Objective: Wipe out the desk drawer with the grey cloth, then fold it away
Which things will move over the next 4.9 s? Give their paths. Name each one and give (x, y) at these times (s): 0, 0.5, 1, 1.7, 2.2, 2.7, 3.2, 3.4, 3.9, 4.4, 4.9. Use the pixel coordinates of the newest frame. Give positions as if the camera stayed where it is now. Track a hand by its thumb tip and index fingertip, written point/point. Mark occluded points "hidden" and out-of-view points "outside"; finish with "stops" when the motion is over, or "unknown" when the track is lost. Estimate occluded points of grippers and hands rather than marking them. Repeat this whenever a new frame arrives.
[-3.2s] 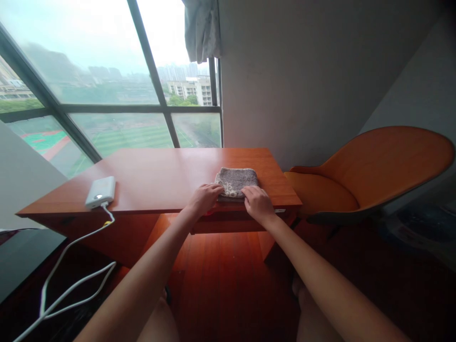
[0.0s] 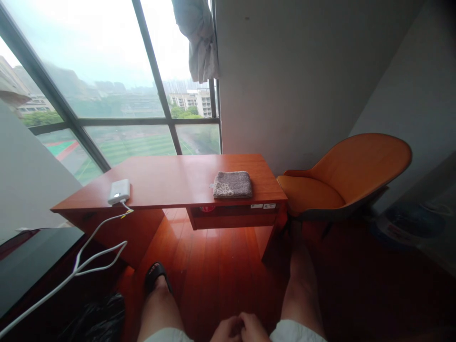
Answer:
left hand: (244, 337)/(251, 315) (245, 338)/(250, 317) (229, 310)/(231, 306) (245, 335)/(248, 334) (243, 338)/(246, 334) (242, 334)/(245, 329) (240, 330)/(244, 327) (239, 328)/(242, 325) (239, 323)/(241, 323) stops
right hand: (244, 326)/(235, 326) (244, 326)/(235, 326) (246, 326)/(237, 324) (245, 328)/(237, 327) (244, 331)/(238, 335) (244, 327)/(237, 329) (244, 322)/(238, 324) (244, 321)/(238, 324) (244, 316)/(238, 325) stops

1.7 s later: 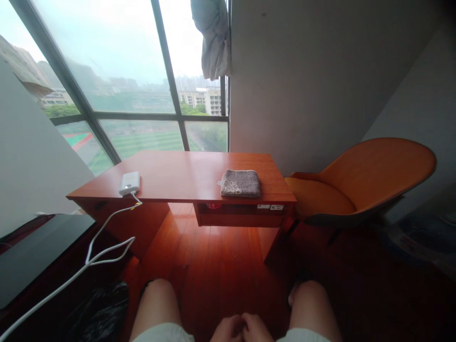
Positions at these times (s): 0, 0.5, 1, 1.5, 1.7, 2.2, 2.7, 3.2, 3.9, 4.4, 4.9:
left hand: (247, 335)/(250, 334) (245, 338)/(248, 334) (245, 334)/(248, 329) (242, 329)/(246, 327) (241, 327)/(245, 325) (242, 323)/(243, 323) (243, 323)/(244, 321) (242, 323)/(243, 321) (244, 320)/(245, 320) stops
right hand: (247, 328)/(238, 326) (246, 331)/(240, 334) (246, 327)/(239, 328) (246, 322)/(240, 324) (246, 320)/(240, 323) (246, 316)/(240, 324) (247, 315)/(241, 323) (247, 315)/(242, 325) (246, 317)/(240, 320) (246, 318)/(241, 321) (247, 315)/(240, 318)

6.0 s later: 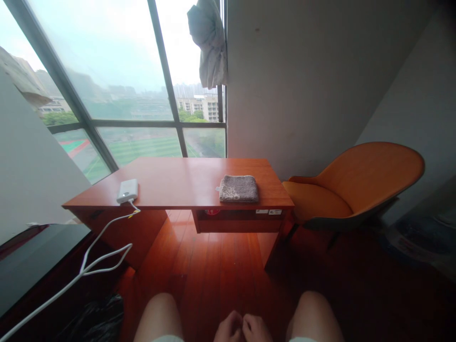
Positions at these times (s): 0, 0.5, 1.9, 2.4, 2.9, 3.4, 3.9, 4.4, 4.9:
left hand: (243, 331)/(243, 330) (241, 332)/(242, 329) (243, 333)/(246, 326) (247, 332)/(248, 322) (248, 326)/(247, 320) (242, 321)/(243, 331) (243, 321)/(244, 330) (239, 323)/(242, 330) (239, 324)/(242, 330)
right hand: (247, 322)/(242, 333) (244, 320)/(242, 332) (242, 318)/(243, 329) (245, 320)/(242, 323) (245, 320)/(240, 323) (242, 320)/(239, 321) (242, 323)/(237, 328) stops

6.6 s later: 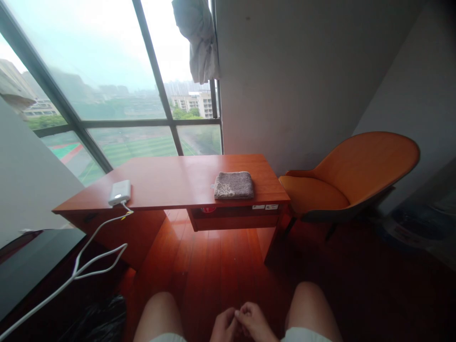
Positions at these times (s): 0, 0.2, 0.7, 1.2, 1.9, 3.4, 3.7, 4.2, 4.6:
left hand: (241, 312)/(242, 324) (241, 312)/(241, 325) (239, 307)/(239, 319) (237, 306)/(236, 319) (238, 308)/(235, 320) (235, 269)/(236, 277) (243, 192)/(245, 184) (249, 201)/(247, 183) (249, 203)/(247, 185)
right hand: (237, 310)/(241, 316) (237, 309)/(241, 318) (237, 307)/(241, 317) (235, 309)/(235, 321) (238, 313)/(235, 322) (245, 325)/(237, 324) (246, 323)/(237, 322) (246, 281)/(245, 279) (250, 231)/(251, 231)

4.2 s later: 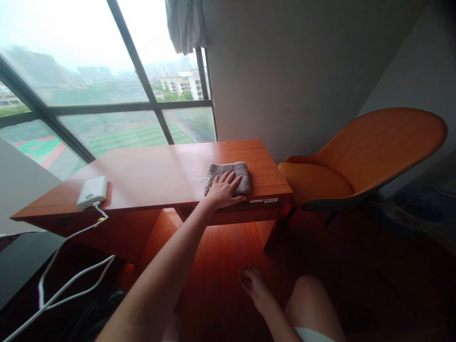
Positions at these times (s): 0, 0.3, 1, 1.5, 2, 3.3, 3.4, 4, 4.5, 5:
grey cloth: (229, 179) (228, 181) (229, 181) (229, 181) hidden (230, 236) (230, 251) (238, 247) (213, 234) (213, 234)
wooden desk drawer: (239, 217) (236, 217) (237, 235) (238, 250) (237, 267) (238, 292) (239, 296) (237, 290) (236, 283) (236, 283)
right hand: (242, 281)/(241, 278) (246, 227)/(247, 226) (248, 253)/(252, 252) (249, 284)/(253, 280) (254, 309)/(257, 306) (255, 329)/(257, 322) stops

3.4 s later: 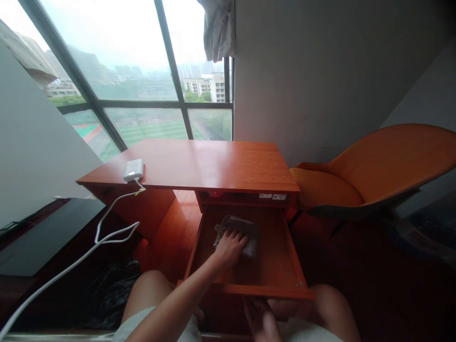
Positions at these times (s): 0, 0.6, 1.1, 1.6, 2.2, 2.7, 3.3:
grey cloth: (237, 236) (244, 235) (223, 220) (223, 220) (233, 213) (262, 216) (235, 214)
wooden desk drawer: (247, 258) (244, 254) (244, 249) (244, 248) (248, 243) (246, 243) (250, 243)
left hand: (240, 249)/(251, 233) (251, 255)/(257, 235) (226, 231)/(232, 215) (227, 229)/(230, 212) (239, 220)/(241, 205) (270, 226)/(271, 209) (242, 222)/(246, 206)

